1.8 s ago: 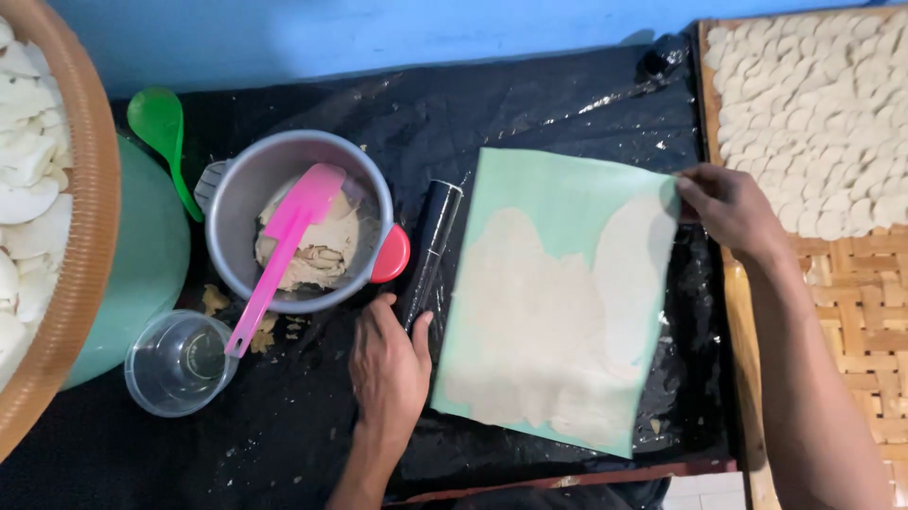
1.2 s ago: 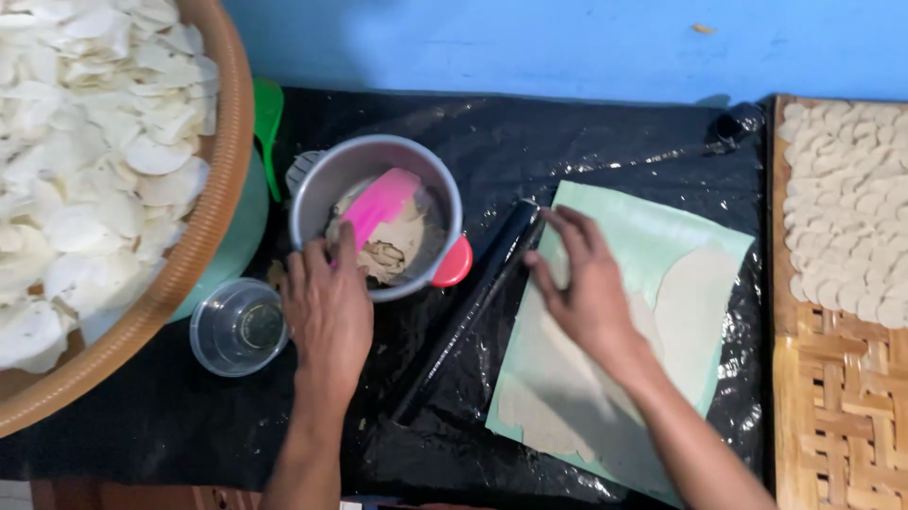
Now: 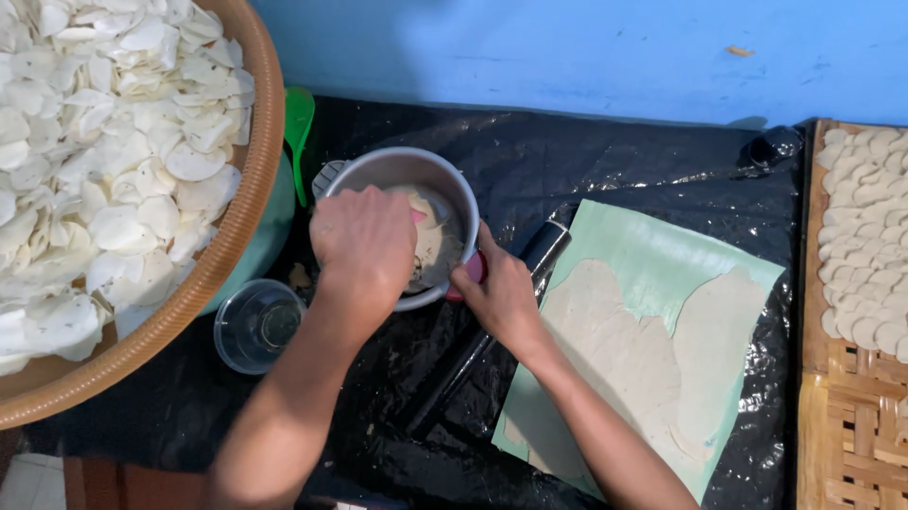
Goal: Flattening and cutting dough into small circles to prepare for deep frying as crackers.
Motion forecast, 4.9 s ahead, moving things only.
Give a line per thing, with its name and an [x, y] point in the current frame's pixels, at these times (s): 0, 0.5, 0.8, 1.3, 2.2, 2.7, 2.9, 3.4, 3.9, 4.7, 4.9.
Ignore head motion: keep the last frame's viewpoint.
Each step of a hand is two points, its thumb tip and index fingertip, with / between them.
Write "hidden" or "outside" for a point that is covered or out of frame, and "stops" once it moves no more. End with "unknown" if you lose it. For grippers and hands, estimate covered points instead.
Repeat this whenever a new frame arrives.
pink spatula: [416, 215] [388, 222] [405, 232] [394, 251] [587, 341] [598, 340] [604, 335] [598, 358] [596, 361] [586, 336] [585, 336]
left hand: [388, 218]/[389, 233] [379, 248]/[376, 227] [395, 258]/[388, 237] [386, 289]/[376, 267] [568, 368]/[577, 336] [568, 363]/[619, 329] [580, 359]/[617, 325] [558, 397]/[614, 346] [580, 385]/[584, 366] [581, 351]/[572, 357] [582, 349]/[573, 353]
right hand: [454, 268]/[471, 216] [454, 265]/[476, 217] [456, 265]/[480, 220] [457, 265]/[481, 221] [789, 298]/[806, 287] [802, 299]/[806, 286] [786, 295]/[794, 279] [775, 295]/[783, 276] [767, 297]/[778, 277] stops

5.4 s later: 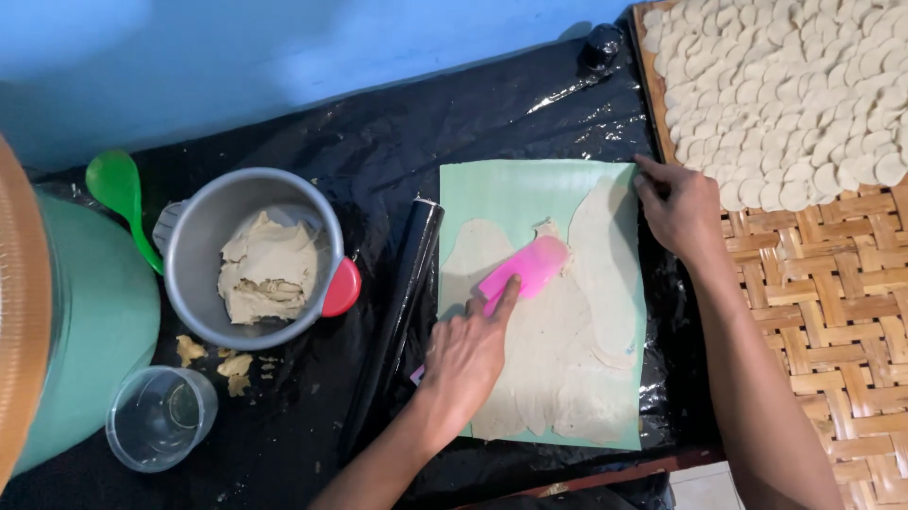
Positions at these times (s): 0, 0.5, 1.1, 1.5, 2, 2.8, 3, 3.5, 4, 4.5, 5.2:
pink spatula: [501, 289] [495, 270] [268, 288] stops
black rolling pin: [393, 324] [393, 324] [393, 324] [386, 317] [513, 299] [511, 250] [511, 252] [519, 313] [522, 310] [526, 321] [531, 272]
left hand: [479, 332]/[508, 268] [488, 315]/[501, 265] [368, 343]/[366, 345] [392, 351]/[348, 313] [489, 321]/[505, 277] [510, 258]/[486, 213] [499, 274]/[485, 231] [504, 335]/[490, 280] [523, 297]/[483, 244] [523, 336]/[486, 265] [510, 230]/[479, 175]
right hand: [638, 179]/[640, 156] [636, 178]/[640, 159] [622, 204]/[624, 187] [606, 220]/[609, 191] [553, 290]/[555, 254] [578, 167]/[597, 133] [582, 171]/[591, 143] [562, 297]/[579, 241] [554, 266]/[575, 211] [552, 297]/[595, 236] [552, 221]/[579, 169]

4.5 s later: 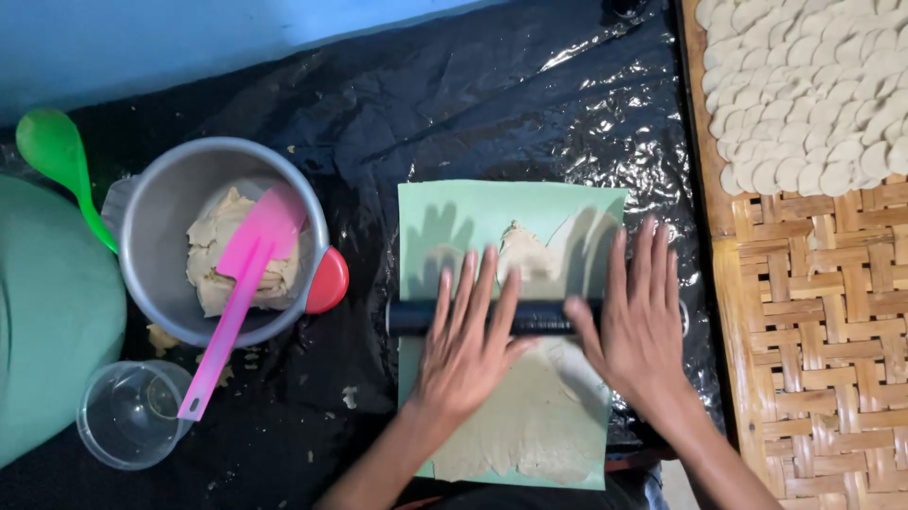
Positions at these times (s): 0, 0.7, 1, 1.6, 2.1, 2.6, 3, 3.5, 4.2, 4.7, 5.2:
black rolling pin: [538, 317] [546, 261] [546, 243] [547, 268] [549, 220] [551, 257] [545, 268] [549, 268] [557, 319] [550, 364] [525, 285]
left hand: [536, 340]/[499, 263] [528, 220]/[495, 153] [532, 171]/[477, 102] [531, 273]/[506, 210] [534, 150]/[484, 82] [502, 279]/[495, 229] [495, 301]/[479, 250] [519, 248]/[483, 186] [505, 352]/[486, 294] [505, 378]/[494, 332] [540, 340]/[500, 301]
right hand: [571, 299]/[625, 232] [576, 211]/[613, 148] [589, 161]/[636, 103] [572, 250]/[607, 186] [574, 128]/[628, 65] [651, 180]/[655, 143] [627, 202]/[649, 153] [571, 224]/[609, 148] [587, 345]/[622, 288] [597, 341]/[624, 286] [514, 212]/[557, 135]

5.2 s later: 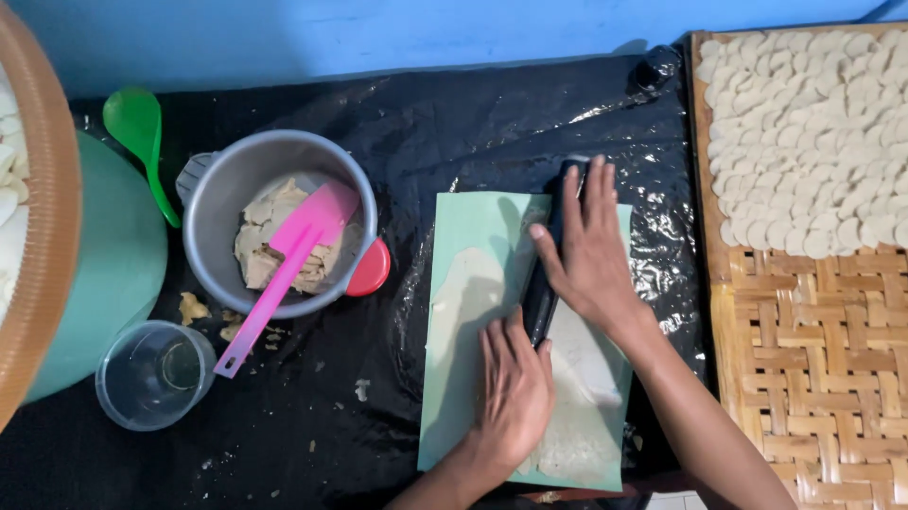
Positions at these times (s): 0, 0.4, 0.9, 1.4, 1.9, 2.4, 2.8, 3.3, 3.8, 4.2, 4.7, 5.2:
black rolling pin: [542, 290] [522, 290] [491, 282] [492, 278] [565, 309] [523, 294] [505, 300] [538, 284] [506, 285] [481, 302] [473, 315] [529, 312]
left hand: [547, 347]/[514, 308] [528, 358]/[491, 307] [517, 353]/[464, 304] [503, 348]/[466, 308] [569, 364]/[534, 317] [538, 363]/[494, 311] [521, 358]/[480, 319] [555, 340]/[517, 302] [530, 342]/[481, 304] [515, 349]/[462, 313] [502, 347]/[460, 337] [547, 357]/[503, 330]
right hand: [535, 228]/[579, 167] [457, 248]/[482, 174] [403, 235]/[409, 175] [502, 207]/[473, 194] [536, 247]/[537, 194] [433, 244]/[443, 183] [433, 199]/[413, 176] [563, 176]/[567, 131] [429, 223]/[428, 167] [399, 234]/[396, 185] [418, 240]/[386, 194] [603, 204]/[600, 211]

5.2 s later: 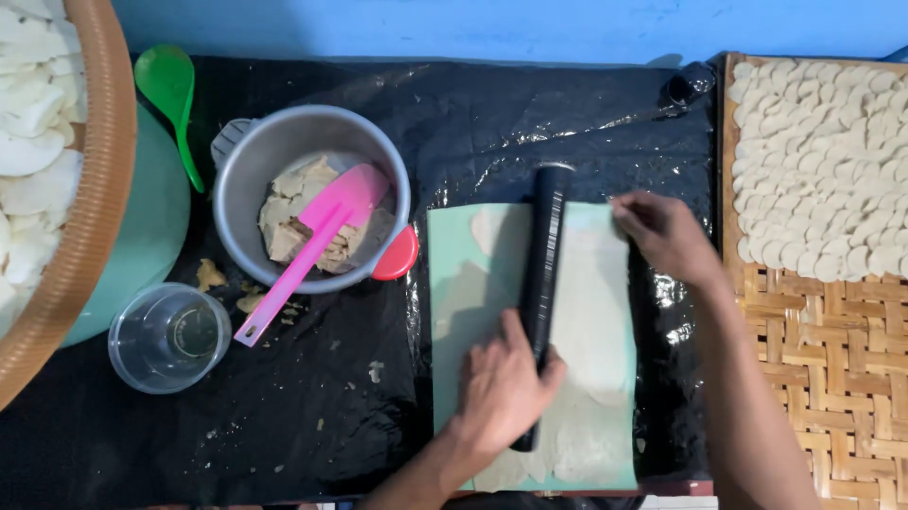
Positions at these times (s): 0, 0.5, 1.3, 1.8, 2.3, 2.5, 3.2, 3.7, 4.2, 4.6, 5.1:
black rolling pin: [538, 305] [550, 303] [490, 301] [564, 233] [555, 212] [552, 239] [560, 270] [523, 329] [493, 314] [531, 374] [480, 343]
green sheet with flattened dough: [532, 343] [569, 329] stops
left hand: [552, 351]/[509, 321] [560, 344]/[532, 291] [506, 348]/[467, 314] [508, 241]/[540, 205] [541, 213]/[529, 153] [519, 256]/[519, 199] [534, 326]/[515, 279] [514, 375]/[489, 335] [493, 355]/[459, 311] [519, 423]/[493, 374] [481, 392]/[440, 339]
right hand: [617, 205]/[612, 212] [551, 227]/[560, 172] [423, 242]/[414, 194] [650, 178]/[659, 149] [616, 198]/[645, 151] [604, 247]/[641, 202] [764, 284]/[775, 245] [525, 294]/[533, 238] [465, 246]/[464, 203] [545, 348]/[556, 292] [439, 280]/[444, 225]

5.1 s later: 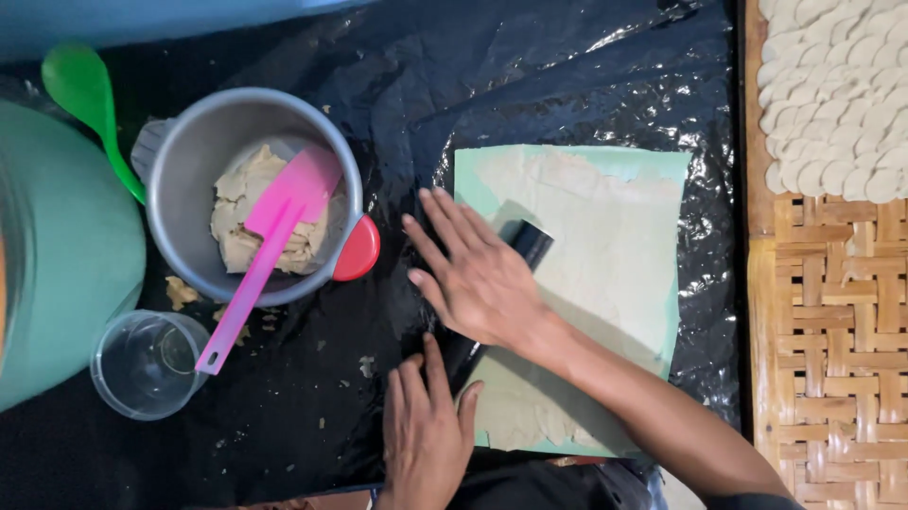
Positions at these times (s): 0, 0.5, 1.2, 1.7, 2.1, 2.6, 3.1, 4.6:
pink spatula: [274, 242] [274, 242] [274, 242] [274, 242] [275, 252] [214, 238] hidden [491, 288]
black rolling pin: [468, 336] [469, 321] [458, 311] [422, 282] [425, 299] stops
gray pot with red handle: [254, 197] [254, 197] [254, 197] [254, 197] [254, 197] [285, 223] [278, 223] [271, 215]
left hand: [478, 385]/[428, 335] [474, 369]/[439, 334] [475, 363]/[426, 316] [430, 329]/[387, 304] [276, 276]/[253, 259] [220, 277]/[227, 288] [240, 202]/[241, 205] [463, 356]/[475, 279]
right hand: [412, 277]/[409, 214] [448, 319]/[442, 271] [401, 253]/[397, 205] [670, 177]/[703, 142] [412, 227]/[405, 185] [362, 225]/[388, 163] [355, 231]/[387, 166] [694, 221]/[701, 199]

